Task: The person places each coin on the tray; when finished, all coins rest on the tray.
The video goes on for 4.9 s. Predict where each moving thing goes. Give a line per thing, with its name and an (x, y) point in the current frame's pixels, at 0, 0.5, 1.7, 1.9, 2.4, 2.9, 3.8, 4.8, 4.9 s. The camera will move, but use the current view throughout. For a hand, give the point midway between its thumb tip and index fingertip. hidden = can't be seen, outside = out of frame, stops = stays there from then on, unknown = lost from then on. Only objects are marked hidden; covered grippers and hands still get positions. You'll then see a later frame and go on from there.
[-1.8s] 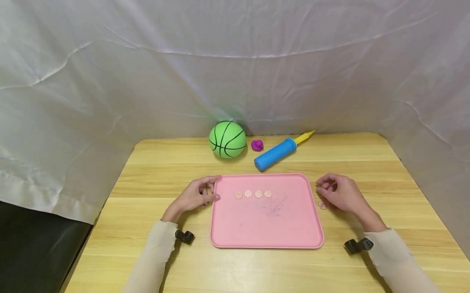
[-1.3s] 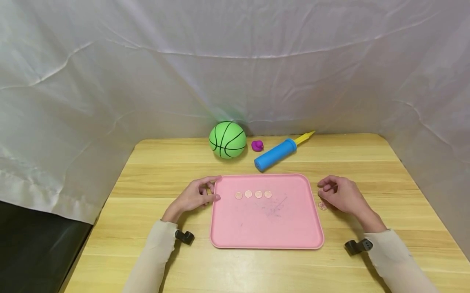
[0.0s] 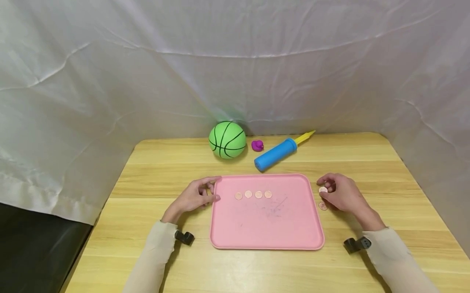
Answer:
small copper coin: (323, 190) (314, 183) (281, 189) (277, 191) stops
right hand: (320, 188) (315, 183) (281, 189) (277, 190) (279, 191) (281, 186) (306, 186) (320, 204) (320, 204)

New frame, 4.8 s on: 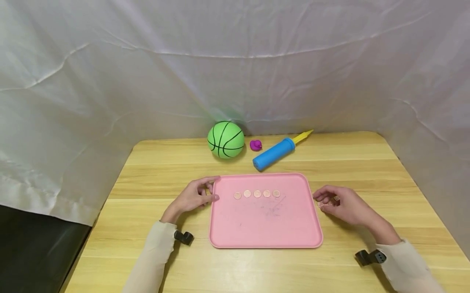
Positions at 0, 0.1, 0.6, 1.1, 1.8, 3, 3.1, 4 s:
small copper coin: (321, 204) (321, 204) (320, 204) (317, 201) (300, 195) (246, 202) (244, 202) (239, 204)
right hand: (318, 202) (318, 202) (316, 201) (317, 203) (300, 196) (245, 200) (243, 200) (246, 198)

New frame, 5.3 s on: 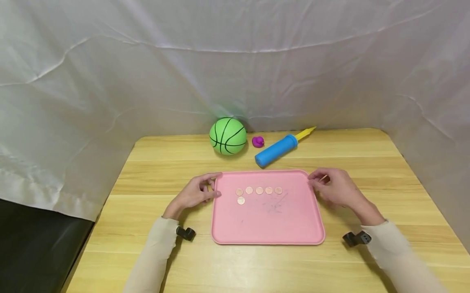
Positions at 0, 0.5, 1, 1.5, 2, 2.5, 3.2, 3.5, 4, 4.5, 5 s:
small copper coin: hidden hidden hidden hidden (340, 193) (341, 195) (318, 192) (298, 198) (276, 203) (257, 203) (251, 200)
right hand: (311, 181) (331, 190) (335, 193) (338, 192) (337, 192) (340, 195) (319, 193) (301, 198) (278, 202) (262, 202) (253, 200)

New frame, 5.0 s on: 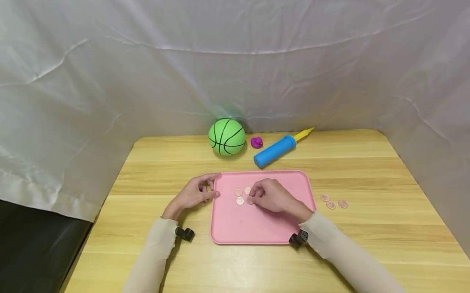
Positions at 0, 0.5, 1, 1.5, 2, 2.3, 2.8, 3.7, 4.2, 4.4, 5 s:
small copper coin: (325, 198) (325, 198) (325, 198) (325, 198) (325, 198) (325, 198) (325, 198) (323, 196) (322, 193) (320, 191) (309, 189)
right hand: (251, 200) (256, 193) (276, 185) (298, 180) (318, 184) (324, 191) (329, 196) (321, 193) (321, 191) (320, 191) (310, 189)

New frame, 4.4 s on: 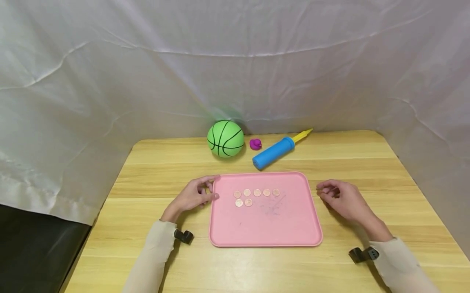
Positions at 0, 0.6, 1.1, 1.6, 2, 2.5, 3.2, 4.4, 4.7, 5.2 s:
small copper coin: (319, 192) (308, 190) (289, 194) (272, 196) (261, 197) (258, 199) stops
right hand: (319, 192) (309, 191) (289, 195) (272, 197) (261, 199) (258, 197) (275, 199) (332, 197) (338, 201) (339, 201)

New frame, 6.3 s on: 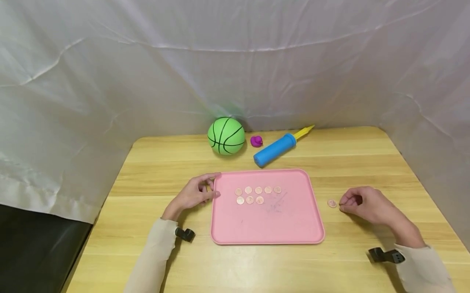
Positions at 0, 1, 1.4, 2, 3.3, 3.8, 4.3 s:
small copper coin: (342, 205) (304, 192) (289, 192) (278, 194) (269, 200) stops
right hand: (342, 207) (305, 190) (290, 192) (279, 193) (282, 185) (301, 190) (321, 192)

